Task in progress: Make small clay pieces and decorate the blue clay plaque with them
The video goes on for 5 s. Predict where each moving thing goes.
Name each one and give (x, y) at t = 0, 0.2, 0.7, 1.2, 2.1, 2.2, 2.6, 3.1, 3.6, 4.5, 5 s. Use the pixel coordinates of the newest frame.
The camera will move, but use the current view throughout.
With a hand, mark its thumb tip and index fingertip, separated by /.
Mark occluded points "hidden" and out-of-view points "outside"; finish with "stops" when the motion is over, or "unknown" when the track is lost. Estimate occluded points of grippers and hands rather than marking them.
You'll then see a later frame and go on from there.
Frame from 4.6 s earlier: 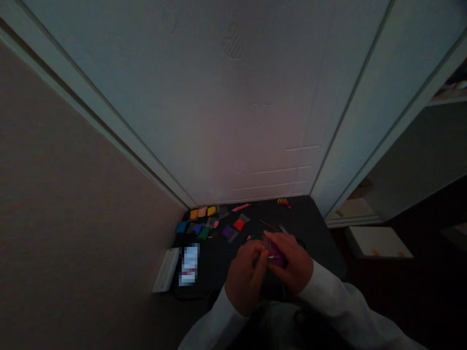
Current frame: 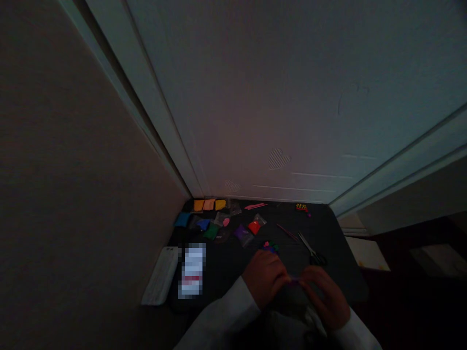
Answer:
bag of magenta clay: (293, 280) (295, 273) (278, 269) (274, 265) (274, 286) (274, 293) (273, 294) (278, 289) (276, 285) (229, 229) (229, 229)
left hand: (290, 280)/(286, 279) (295, 273)/(290, 273) (277, 274)/(275, 277) (286, 286)/(282, 270) (293, 292)/(293, 290) (294, 297)/(290, 295) (284, 288)/(283, 292) (293, 292)/(290, 291) (292, 298)/(290, 293) (242, 249)/(240, 247) unknown
right hand: (304, 285)/(300, 283) (306, 280)/(301, 278) (285, 273)/(283, 275) (294, 267)/(295, 275) (295, 289)/(295, 294) (293, 295)/(293, 301) (289, 295)/(286, 297) (297, 283)/(293, 292) (291, 284)/(284, 289) (284, 256)/(281, 252) (277, 245)/(276, 242)

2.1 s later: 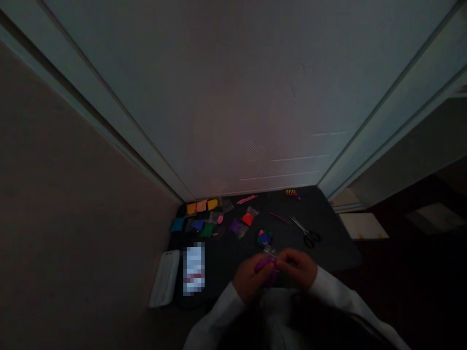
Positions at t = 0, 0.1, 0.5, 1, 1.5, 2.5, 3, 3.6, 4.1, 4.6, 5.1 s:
bag of magenta clay: (267, 266) (268, 273) (268, 274) (272, 268) (271, 266) (224, 225) stops
left hand: (273, 265)/(276, 264) (275, 269)/(274, 269) (267, 263)/(267, 268) (275, 265)/(276, 266) (276, 271)/(276, 268) (236, 240)/(234, 239) unknown
right hand: (277, 262)/(279, 267) (276, 268)/(278, 273) (272, 268)/(272, 272) (279, 257)/(279, 267) (276, 260)/(272, 266) (275, 239)/(274, 236) (270, 231)/(269, 229) (271, 250)/(272, 228) (270, 250)/(270, 227) stops

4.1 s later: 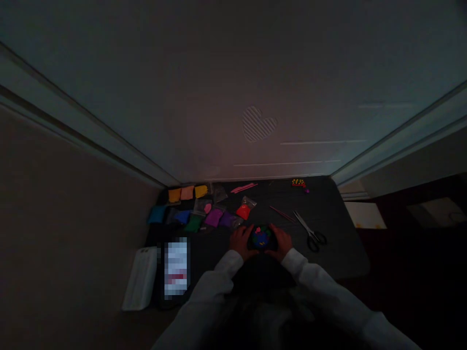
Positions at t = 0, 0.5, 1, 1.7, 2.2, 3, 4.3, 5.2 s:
left hand: (257, 254)/(252, 225) (261, 252)/(254, 226) (262, 252)/(256, 227) (262, 251)/(257, 227) (262, 251)/(256, 227) (261, 251)/(255, 227) (258, 244)/(252, 230) unknown
right hand: (267, 253)/(270, 226) (265, 253)/(269, 224) (265, 253)/(269, 225) (265, 251)/(268, 226) (266, 252)/(269, 225) (268, 250)/(272, 223) (274, 245)/(276, 227) unknown

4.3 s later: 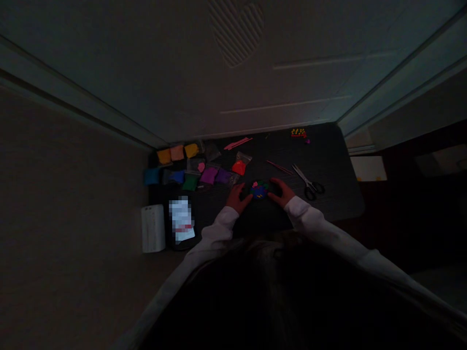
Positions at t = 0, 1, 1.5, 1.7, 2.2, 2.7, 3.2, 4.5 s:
decorated blue clay plaque: (259, 191) (259, 191) (259, 191) (259, 191) (263, 186) (260, 180) (260, 152) (261, 176)

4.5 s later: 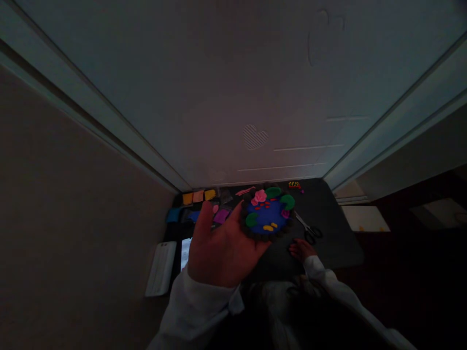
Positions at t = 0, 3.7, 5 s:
decorated blue clay plaque: (267, 213) (251, 222) (259, 224)
left hand: (210, 202)/(258, 188) (239, 209)/(248, 206) (246, 211)/(258, 203)

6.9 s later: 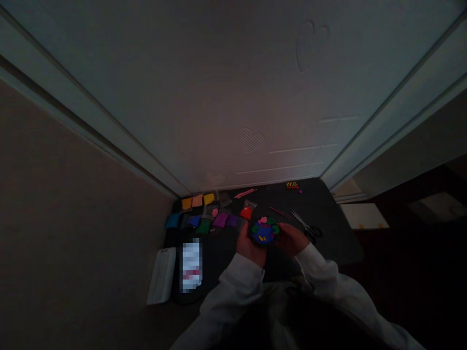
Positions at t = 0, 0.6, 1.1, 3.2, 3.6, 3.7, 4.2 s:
decorated blue clay plaque: (263, 230) (267, 228) (270, 230) (309, 185) stops
left hand: (252, 221)/(261, 217) (253, 221)/(262, 217) (256, 220)/(265, 218) (250, 234)/(255, 232) (239, 243)/(243, 241) (239, 244)/(241, 242) (233, 247)/(235, 246)

